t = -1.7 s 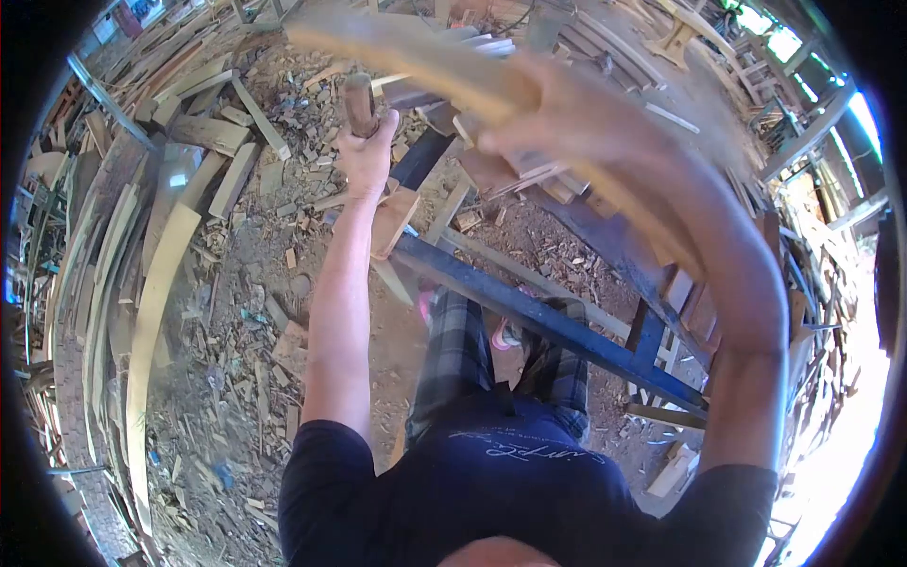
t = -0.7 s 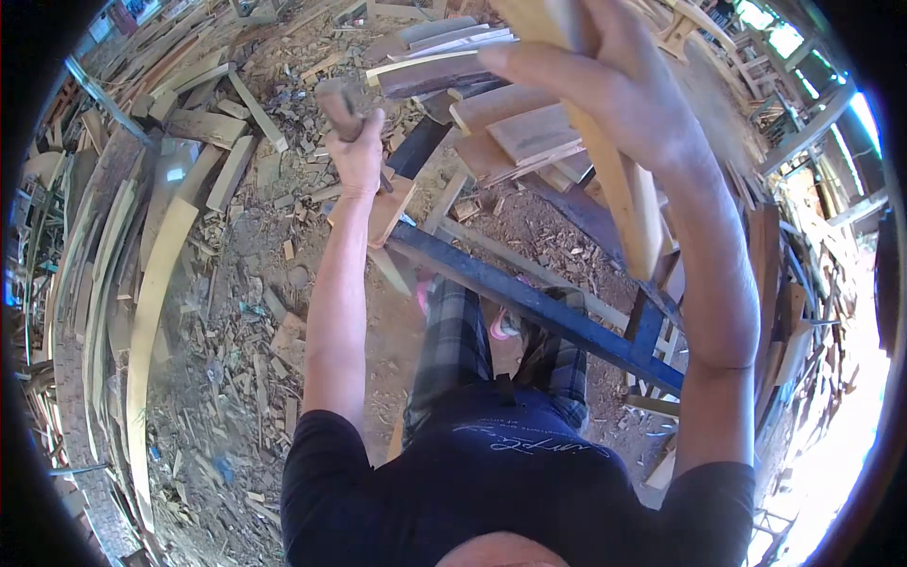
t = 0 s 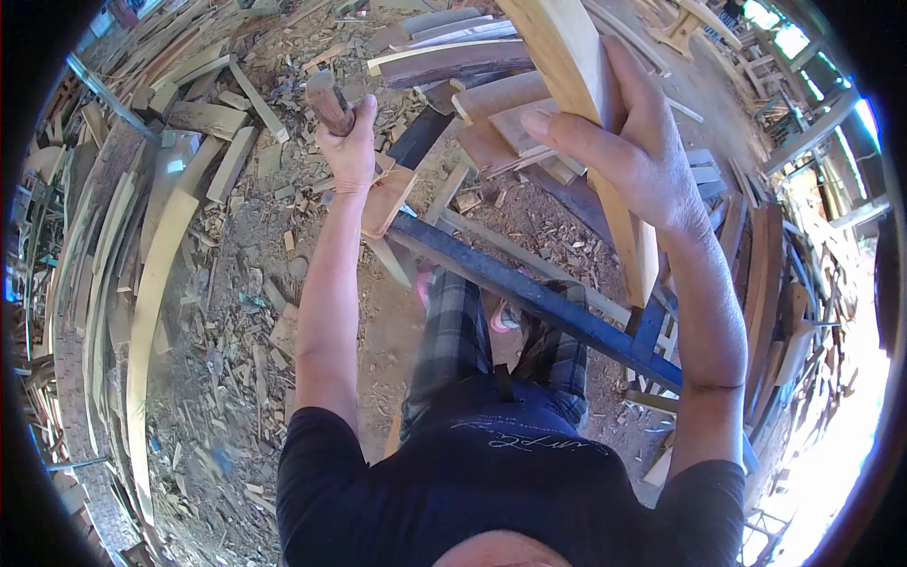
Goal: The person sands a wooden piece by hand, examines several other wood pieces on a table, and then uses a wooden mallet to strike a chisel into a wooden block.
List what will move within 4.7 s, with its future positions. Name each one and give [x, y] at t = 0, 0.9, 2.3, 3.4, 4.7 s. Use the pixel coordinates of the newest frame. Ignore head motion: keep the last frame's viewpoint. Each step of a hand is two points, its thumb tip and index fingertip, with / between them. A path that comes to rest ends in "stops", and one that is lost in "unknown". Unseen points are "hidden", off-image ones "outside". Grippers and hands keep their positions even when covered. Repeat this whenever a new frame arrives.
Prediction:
long pale wooden plank: [584, 99] [564, 84] [576, 80] [507, 117] [521, 107]
wooden-handled chisel: [337, 119] [369, 122] [343, 121] [355, 119] [359, 110]
left hand: [368, 99]/[361, 122] [395, 112]/[388, 124] [376, 105]/[367, 124] [384, 103]/[374, 124] [392, 99]/[381, 119]
right hand: [539, 120]/[551, 53] [515, 115]/[534, 56] [537, 85]/[554, 25] [485, 146]/[499, 93] [513, 130]/[523, 84]

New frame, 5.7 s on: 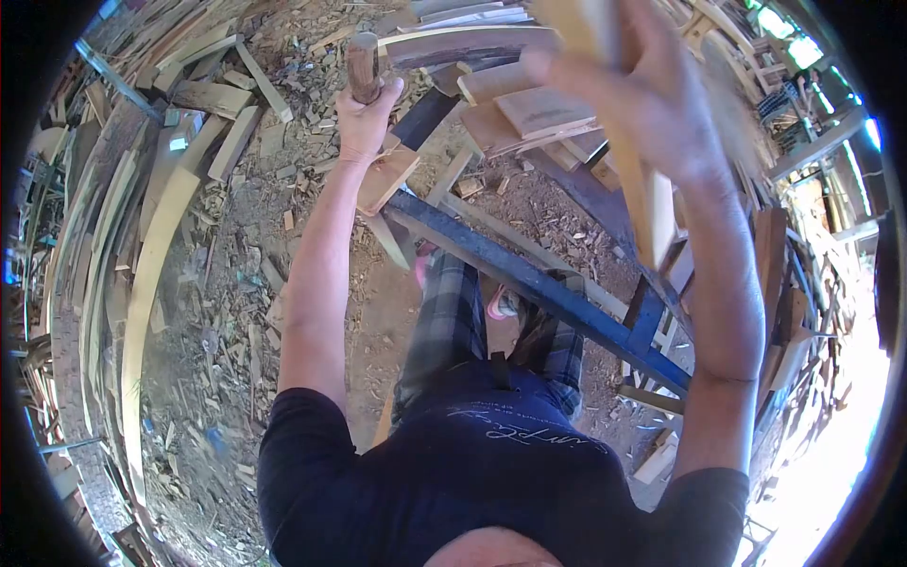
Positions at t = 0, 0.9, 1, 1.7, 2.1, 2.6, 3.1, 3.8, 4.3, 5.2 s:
long pale wooden plank: [602, 57] [656, 53] [566, 62] [588, 92] [578, 118] [596, 125] [583, 140] [572, 150] [546, 151] [576, 109]
wooden-handled chisel: [364, 84] [360, 88] [360, 87] [354, 100] [339, 85] [361, 85] [352, 97] [370, 85] [347, 88] [358, 74]
left hand: [398, 84]/[385, 98] [394, 86]/[379, 104] [395, 87]/[381, 103] [386, 91]/[374, 111] [375, 66]/[366, 85] [398, 69]/[389, 88] [388, 77]/[377, 97] [403, 71]/[397, 84] [381, 70]/[376, 88] [392, 60]/[384, 68]
right hand: [531, 76]/[550, 20] outside [525, 99]/[547, 36] [537, 123]/[563, 68] [546, 163]/[573, 123] [568, 175]/[596, 145] [565, 203]/[583, 169] [553, 203]/[576, 174] [531, 198]/[553, 162] [527, 64]/outside

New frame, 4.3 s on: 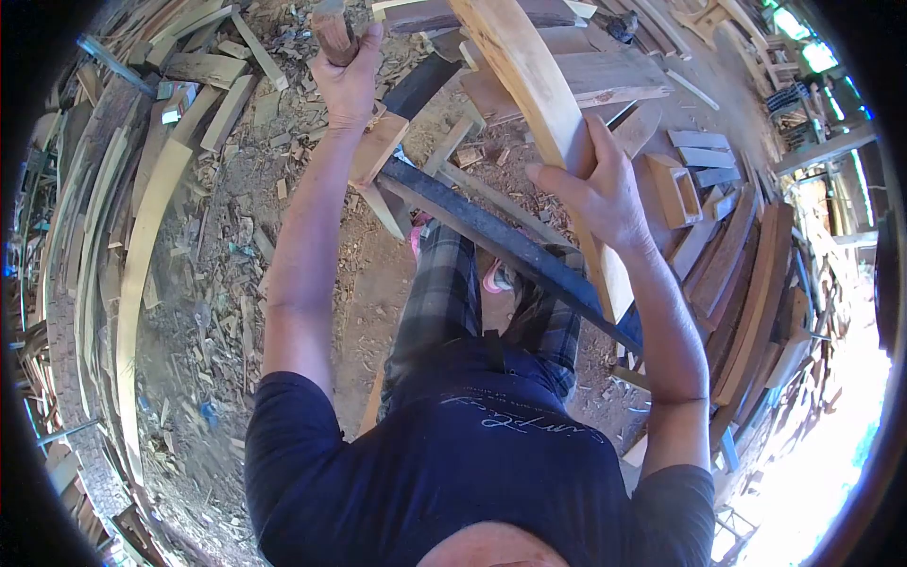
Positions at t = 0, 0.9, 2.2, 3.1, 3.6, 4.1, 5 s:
long pale wooden plank: [556, 120] [599, 72] [593, 52] [476, 34] [475, 40] [512, 40] [531, 86]
wooden-handled chisel: [339, 48] [351, 34] [334, 36] [320, 37] [315, 39] [319, 42] [305, 65]
left hand: [376, 29]/[370, 48] [389, 19]/[380, 28] [364, 23]/[355, 34] [352, 23]/[340, 38] [347, 26]/[335, 43] [353, 28]/[338, 46] [341, 39]/[333, 61]
right hand: [538, 169]/[562, 133] [546, 14]/outside [497, 60]/outside [468, 68]/[473, 36] [464, 60]/outside [478, 80]/[503, 29] [496, 134]/[535, 84]

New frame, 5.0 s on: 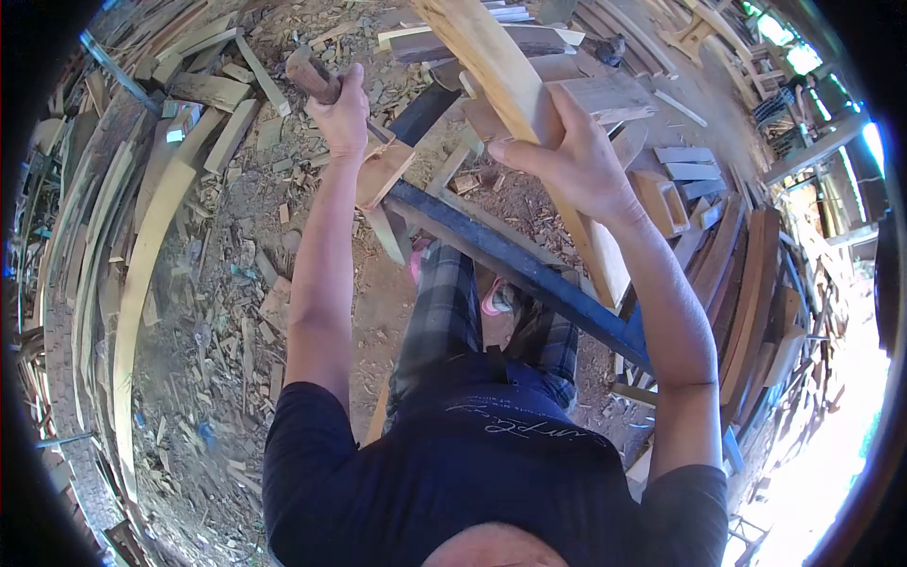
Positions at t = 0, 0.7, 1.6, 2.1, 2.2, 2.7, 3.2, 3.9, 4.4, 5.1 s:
long pale wooden plank: [527, 111] [548, 127] [587, 67] [501, 114] [531, 85] [590, 63] [628, 64] [611, 119] [598, 114] [621, 79]
wooden-handled chisel: [325, 89] [346, 90] [356, 79] [358, 78] [360, 78] [370, 77] [351, 89] [353, 96] [362, 87] [352, 86]
left hand: [357, 66]/[350, 86] [379, 69]/[371, 92] [387, 66]/[377, 82] [390, 65]/[380, 81] [390, 64]/[384, 81] [401, 69]/[393, 80] [385, 74]/[374, 89] [390, 78]/[376, 96] [394, 76]/[382, 96] [385, 70]/[375, 87]
right hand: [498, 153]/[530, 109] [520, 165]/[551, 137] [526, 87]/[547, 31] [511, 115]/[543, 67] [513, 122]/[535, 68] [514, 92]/[536, 35] [564, 55]/[583, 18] [569, 138]/[595, 105] [563, 128]/[586, 84] [578, 45]/outside

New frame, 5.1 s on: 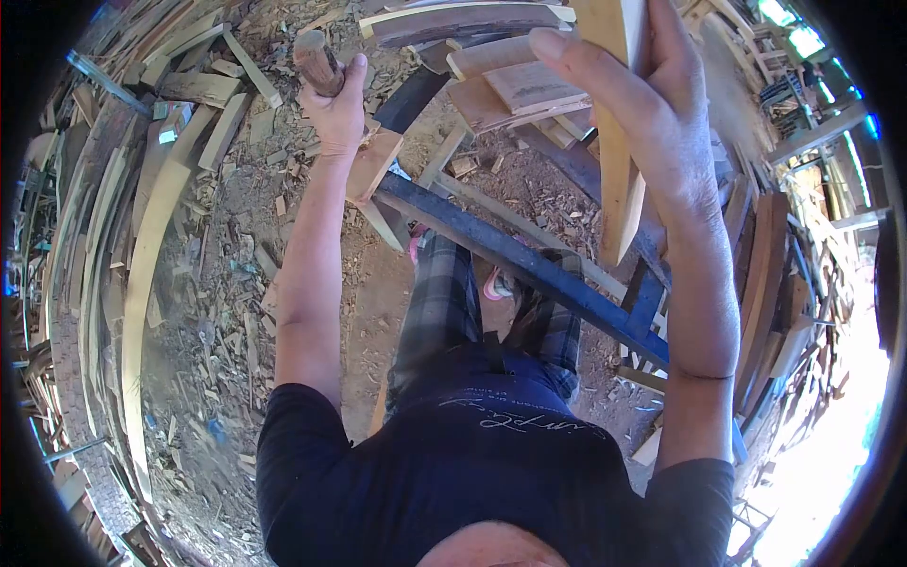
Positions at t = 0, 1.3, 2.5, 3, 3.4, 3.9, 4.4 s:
long pale wooden plank: [615, 57] [636, 30] [605, 75] [594, 95] [586, 97] [570, 90] [553, 87]
wooden-handled chisel: [326, 79] [344, 63] [310, 77] [312, 76] [321, 78] [325, 76] [329, 71]
right hand: [557, 17]/outside outside [558, 118]/[585, 93] [558, 162]/[582, 125] [548, 166]/[574, 126] [530, 152]/[564, 119] [516, 150]/[556, 116]

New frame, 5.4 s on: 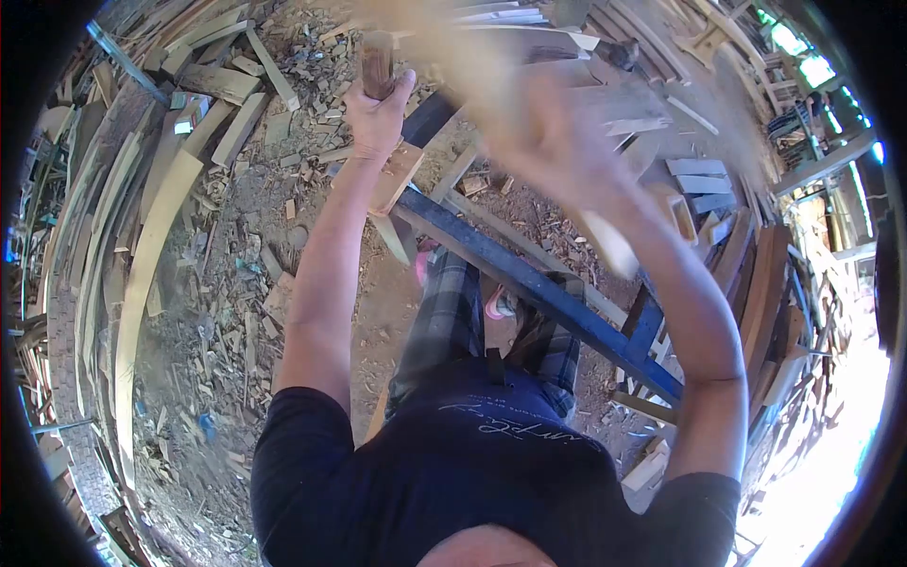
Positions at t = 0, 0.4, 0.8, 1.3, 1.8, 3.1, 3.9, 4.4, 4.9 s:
long pale wooden plank: [489, 92] [535, 88] [617, 96] [594, 140] [594, 147] [606, 134] [588, 87] [596, 89] [579, 109]
wooden-handled chisel: [377, 82] [375, 80] [342, 90] [354, 93] [360, 93] [355, 97] [364, 87] [360, 87] [318, 97]
left hand: [411, 74]/[396, 87] [405, 74]/[391, 84] [379, 73]/[363, 87] [390, 76]/[374, 93] [394, 78]/[379, 97] [389, 80]/[377, 95] [398, 76]/[385, 94] [395, 80]/[380, 92] [354, 76]/[342, 98]
right hand: [504, 113]/[545, 67] [514, 92]/[554, 65] [558, 117]/[590, 87] [558, 194]/[581, 173] [558, 198]/[582, 174] [562, 168]/[595, 135] [517, 83]/[552, 27] [504, 80]/[540, 14] [531, 135]/[568, 112]

